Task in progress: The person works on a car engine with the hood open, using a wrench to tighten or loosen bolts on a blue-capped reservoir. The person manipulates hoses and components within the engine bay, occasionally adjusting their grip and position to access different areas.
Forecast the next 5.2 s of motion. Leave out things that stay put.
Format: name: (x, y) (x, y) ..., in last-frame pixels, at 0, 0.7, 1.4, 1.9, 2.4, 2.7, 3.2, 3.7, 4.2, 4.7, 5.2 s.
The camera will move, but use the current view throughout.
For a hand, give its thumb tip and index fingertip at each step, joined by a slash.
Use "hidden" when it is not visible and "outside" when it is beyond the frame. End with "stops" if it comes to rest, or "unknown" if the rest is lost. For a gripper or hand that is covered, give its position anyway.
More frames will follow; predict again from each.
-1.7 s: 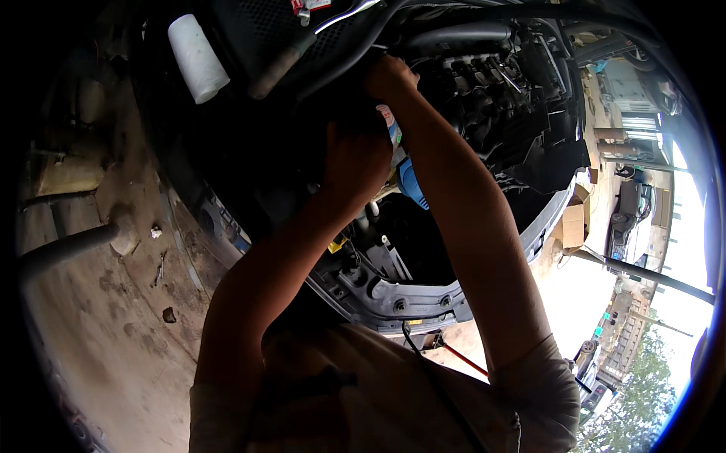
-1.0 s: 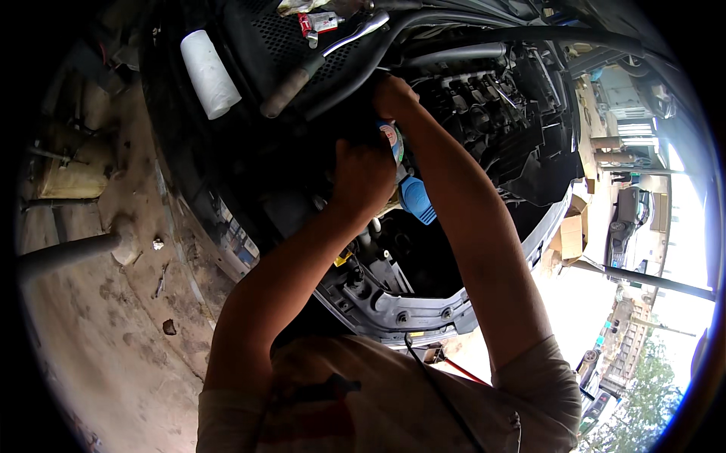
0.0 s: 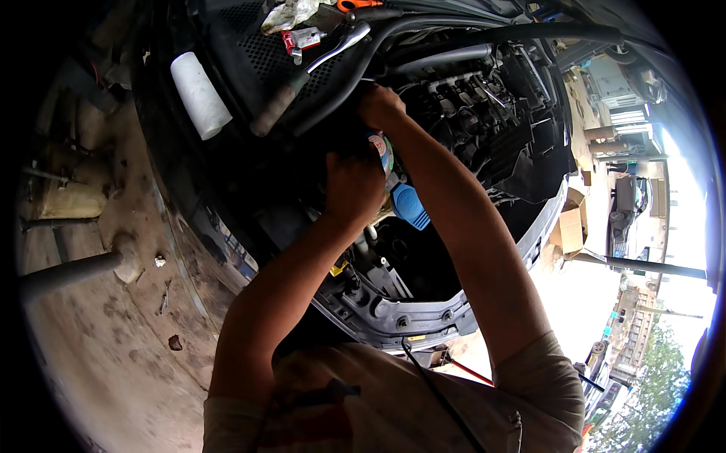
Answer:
left hand: (376, 179)/(372, 150) (379, 176)/(371, 148) (371, 178)/(369, 145) (369, 179)/(367, 150) (368, 179)/(364, 149) (367, 177)/(361, 147) stops
right hand: (364, 112)/(366, 101) (362, 113)/(363, 101) (358, 111)/(360, 102) (358, 110)/(359, 99) (356, 114)/(356, 105) (353, 115)/(353, 106) (349, 113)/(349, 104) (348, 113)/(350, 105) (350, 113)/(350, 104) (350, 115)/(352, 105) (356, 118)/(355, 112)

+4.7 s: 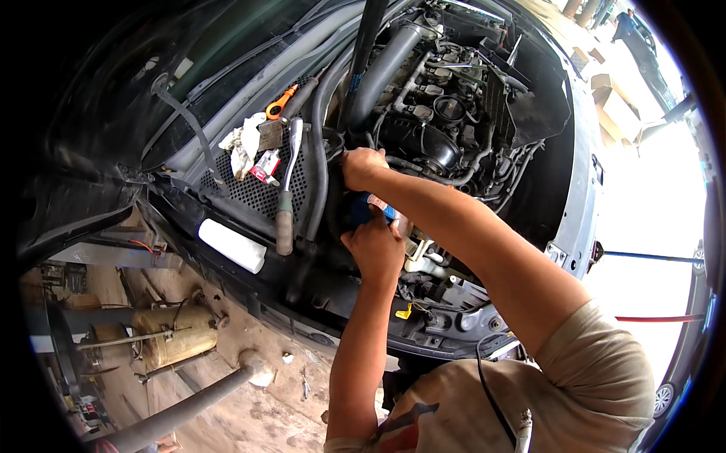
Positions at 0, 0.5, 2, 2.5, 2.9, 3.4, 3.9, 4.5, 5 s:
right hand: (352, 181)/(350, 170) (359, 180)/(356, 174) (359, 175)/(355, 169) (353, 174)/(350, 169) (356, 175)/(351, 170) (360, 178)/(355, 170) (356, 183)/(355, 172) (416, 156)/(413, 157) (361, 182)/(373, 190)

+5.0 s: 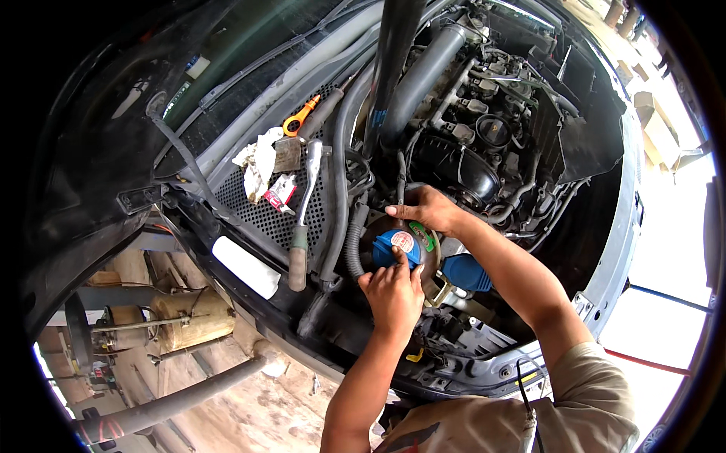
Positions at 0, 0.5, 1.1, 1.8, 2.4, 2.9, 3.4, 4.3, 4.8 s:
right hand: (388, 213)/(401, 218) (383, 205)/(394, 214) (390, 201)/(401, 211) (390, 202)/(407, 212) (384, 197)/(406, 210) (426, 193)/(425, 194) (464, 208)/(459, 206) (386, 205)/(386, 190) (387, 200)/(384, 190)

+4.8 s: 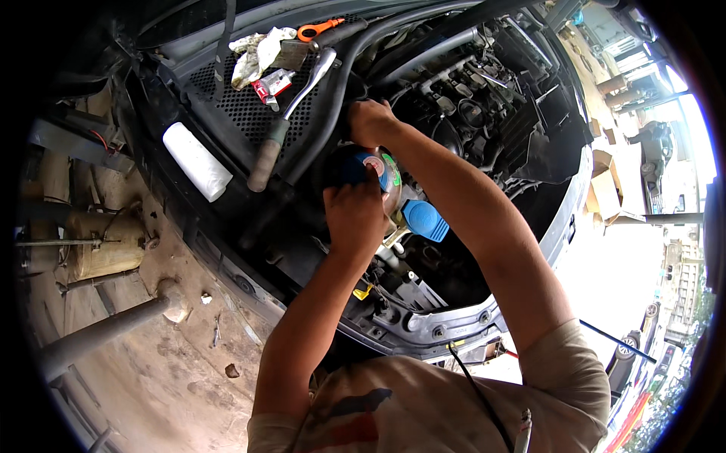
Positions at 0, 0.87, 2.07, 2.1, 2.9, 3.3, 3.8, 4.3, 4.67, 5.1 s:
right hand: (359, 137)/(357, 128) (365, 134)/(362, 120) (357, 132)/(363, 121) (357, 132)/(362, 121) (356, 131)/(362, 117) (352, 134)/(365, 118) (363, 128)/(366, 116) (363, 126)/(367, 116) (365, 126)/(373, 112) (365, 125)/(372, 111)

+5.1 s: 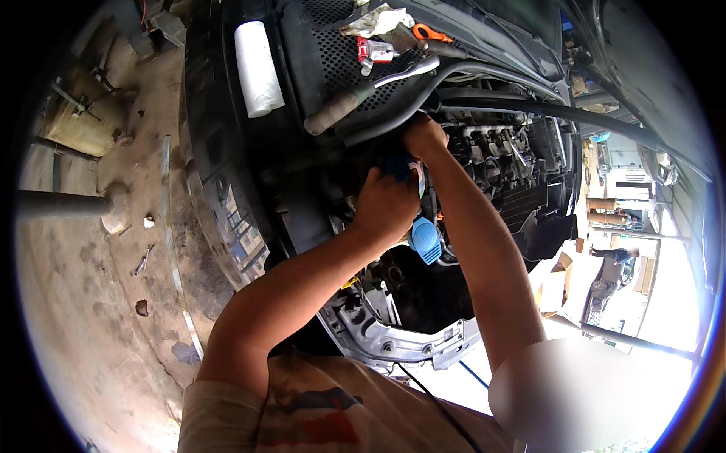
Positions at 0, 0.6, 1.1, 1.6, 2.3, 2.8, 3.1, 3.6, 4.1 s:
small black metal-tipped tool: hidden hidden hidden (406, 329) (346, 311) (418, 247) (413, 224) (407, 203) (408, 203)
left hand: (404, 197)/(410, 172) (404, 198)/(411, 171) (405, 198)/(411, 168) (348, 272)/(383, 290) (328, 273)/(356, 297) (399, 251)/(390, 261) (410, 231)/(400, 246) (394, 227)/(391, 245) (390, 227)/(392, 245)
right hand: (403, 135)/(412, 126) (402, 138)/(408, 133) (448, 246)/(444, 243) (409, 343)/(414, 331) (324, 330)/(330, 317) (425, 247)/(430, 229) (420, 216)/(421, 195) (399, 215)/(418, 191) (397, 216)/(413, 202)

